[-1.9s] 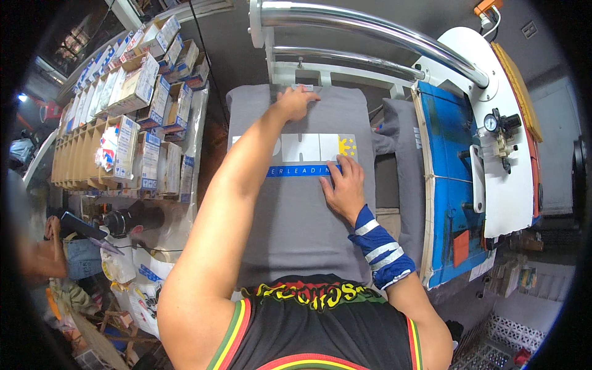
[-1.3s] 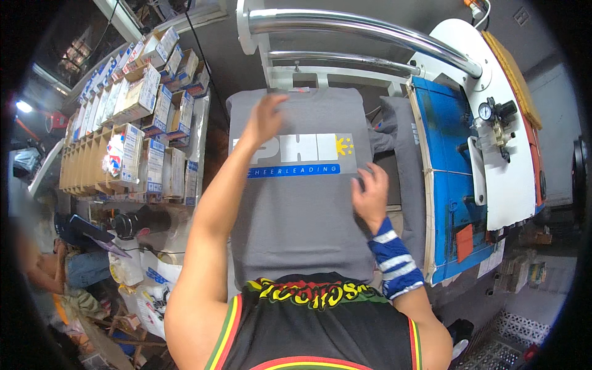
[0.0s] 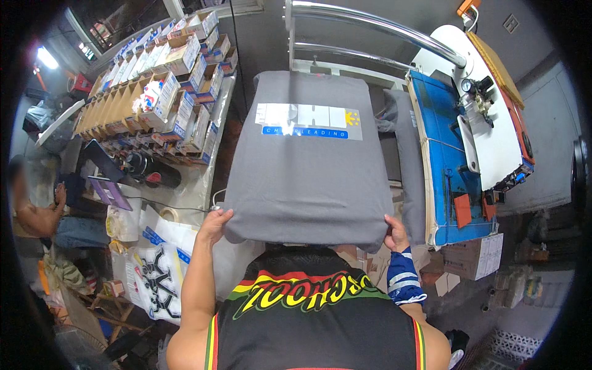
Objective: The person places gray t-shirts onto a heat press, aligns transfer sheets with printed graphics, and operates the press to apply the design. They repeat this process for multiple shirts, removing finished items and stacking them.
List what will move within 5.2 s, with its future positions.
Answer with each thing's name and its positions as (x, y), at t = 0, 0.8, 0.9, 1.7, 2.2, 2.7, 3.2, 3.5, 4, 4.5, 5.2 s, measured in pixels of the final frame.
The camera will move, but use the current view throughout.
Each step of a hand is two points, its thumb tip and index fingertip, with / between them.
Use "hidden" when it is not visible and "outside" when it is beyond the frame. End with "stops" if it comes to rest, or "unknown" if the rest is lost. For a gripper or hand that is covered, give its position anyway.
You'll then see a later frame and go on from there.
PHI Cheerleading transfer sheet: (308, 121) (308, 121) (308, 121) (308, 121) (310, 120) (314, 111) stops
left hand: (232, 211)/(236, 210) outside outside (200, 136)/(201, 122) (279, 143)/(273, 124) (283, 132)/(278, 114) (282, 129)/(279, 113) stops
right hand: (386, 217)/(380, 215) (356, 183)/(363, 173) (354, 183)/(362, 172) (365, 174)/(372, 164) (345, 149)/(354, 134) (347, 139)/(357, 126) stops

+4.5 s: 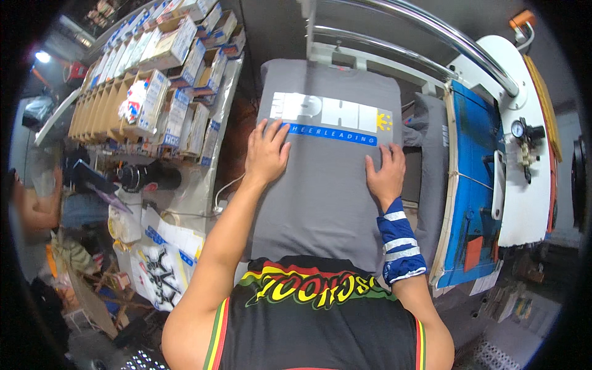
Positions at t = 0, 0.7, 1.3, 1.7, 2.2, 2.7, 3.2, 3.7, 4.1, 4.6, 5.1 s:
left hand: (287, 144)/(286, 125) (285, 140)/(284, 121) (288, 144)/(287, 125) (287, 145)/(286, 126) (285, 140)/(285, 122) (287, 143)/(286, 124) (285, 137)/(284, 122) (235, 107)/(252, 108) (202, 103)/(218, 92) (193, 98)/(211, 90) (199, 99)/(220, 86)
right hand: (369, 158)/(383, 146) (365, 154)/(379, 142) (369, 157)/(382, 145) (370, 159)/(383, 147) (367, 154)/(380, 142) (370, 158)/(383, 145) (376, 152)/(385, 145) (427, 145)/(399, 139) (446, 142)/(437, 132) (435, 128)/(429, 118) (442, 141)/(436, 131)

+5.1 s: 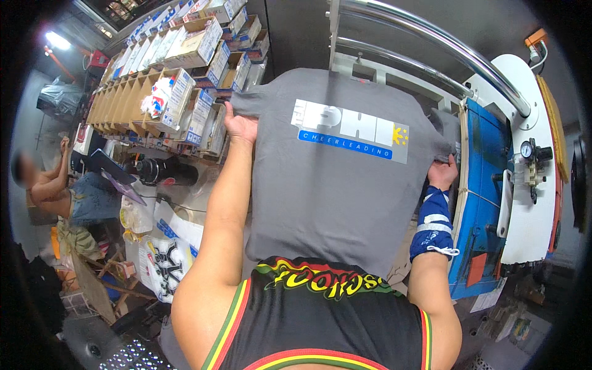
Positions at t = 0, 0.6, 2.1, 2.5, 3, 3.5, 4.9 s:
left hand: (225, 99)/(245, 89) (246, 97)/(255, 97) (309, 146)/(307, 132) (306, 144)/(304, 128) (307, 149)/(303, 132) (280, 116)/(279, 121) (222, 109)/(244, 105)
right hand: (451, 153)/(445, 143) (436, 146)/(430, 142) (386, 168)/(397, 157) (384, 166)/(395, 155) (387, 171)/(397, 159) (415, 152)/(414, 157) (447, 157)/(444, 150)

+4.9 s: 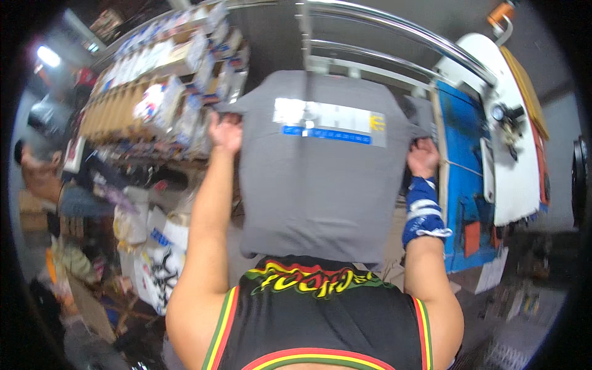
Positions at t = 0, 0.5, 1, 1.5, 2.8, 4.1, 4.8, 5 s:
gray t-shirt with small neck logo: (322, 162) (338, 256) stops
gray t-shirt with cheerleader graphic: (422, 116) (422, 116) (422, 116) (422, 116) (422, 116) (389, 314) (429, 285) (434, 274)
blue and white heat press head: (481, 166) (481, 166) (466, 168) (386, 162) (327, 146) stops
left hand: (211, 111)/(231, 107) (239, 211)/(241, 214) (256, 280)/(256, 279) (258, 271)/(259, 273) (399, 255)/(399, 256) (370, 358)/(375, 349) (393, 336)/(406, 331) (429, 337)/(438, 333)
right hand: (428, 139)/(424, 134) (507, 217)/(505, 220) (482, 219)/(483, 227) (400, 241)/(469, 237) (441, 264)/(442, 260) outside (474, 337)/(476, 333) (499, 309)/(500, 304)

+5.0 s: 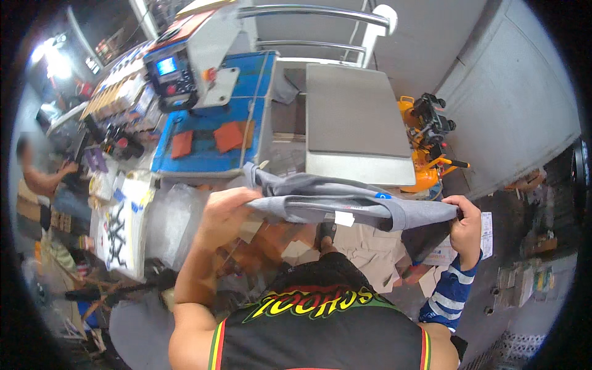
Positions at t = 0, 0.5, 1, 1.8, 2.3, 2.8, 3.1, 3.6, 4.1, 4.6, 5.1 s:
gray t-shirt with cheerleader graphic: (342, 205) (394, 146) (389, 206) (365, 109) (345, 138) (350, 140) (351, 137) (352, 135) (353, 137) (317, 131) (317, 131)
blue and white heat press head: (204, 92) (204, 92) (204, 92) (204, 92) (204, 92) (204, 92) (204, 92) (204, 92) (204, 92) (209, 87) (229, 89)
left hand: (260, 211)/(267, 199) (301, 109)/(290, 108) (331, 186)/(328, 188) (295, 38)/(284, 39) (296, 55)/(291, 57) (298, 151)/(292, 156) (283, 162)/(284, 169) (289, 160)/(290, 168) (301, 158)/(297, 154) (187, 90)/(177, 100) (240, 89)/(217, 91)
right hand: (450, 216)/(445, 203) (498, 146)/(497, 138) (466, 215)/(463, 214) (453, 77)/(453, 79) (400, 70)/(402, 72) (410, 148)/(401, 154) (425, 164)/(419, 166) (424, 164)/(418, 166) (419, 173)/(416, 177) (411, 146)/(414, 145) (416, 140)/(417, 138)

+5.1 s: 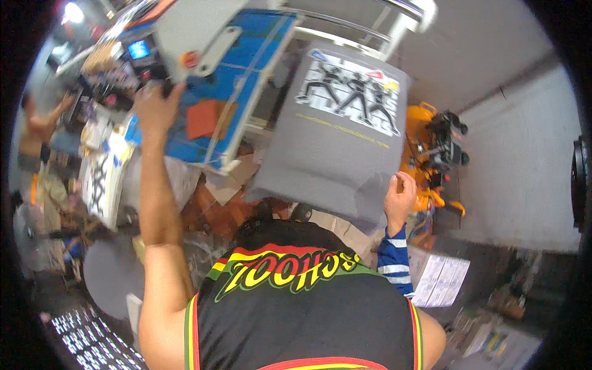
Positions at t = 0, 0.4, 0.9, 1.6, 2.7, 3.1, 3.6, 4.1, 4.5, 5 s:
gray t-shirt with small neck logo: (272, 57) (272, 57) (272, 57) (198, 88) (244, 251) (199, 207) (188, 170) (181, 127) (212, 86) (220, 97)
blue and white heat press head: (199, 65) (271, 85) (346, 75) (364, 92) stops
left hand: (181, 84)/(161, 83) (195, 148)/(188, 127) (122, 150)/(123, 148) (163, 66)/(179, 77) (142, 170)/(148, 167) (114, 184)/(117, 174) (115, 147)/(115, 145) (93, 81)/(93, 82) (148, 24)/(149, 25) (185, 25)/(184, 22)
right hand: (395, 177)/(398, 175) (290, 111)/(315, 80) (365, 78)/(403, 100) (402, 111)/(430, 116) (80, 281)/(79, 274) (186, 255)/(184, 239) (199, 178)/(200, 173) (184, 71)/(190, 76) (281, 6)/(290, 7) (280, 26)/(291, 26)

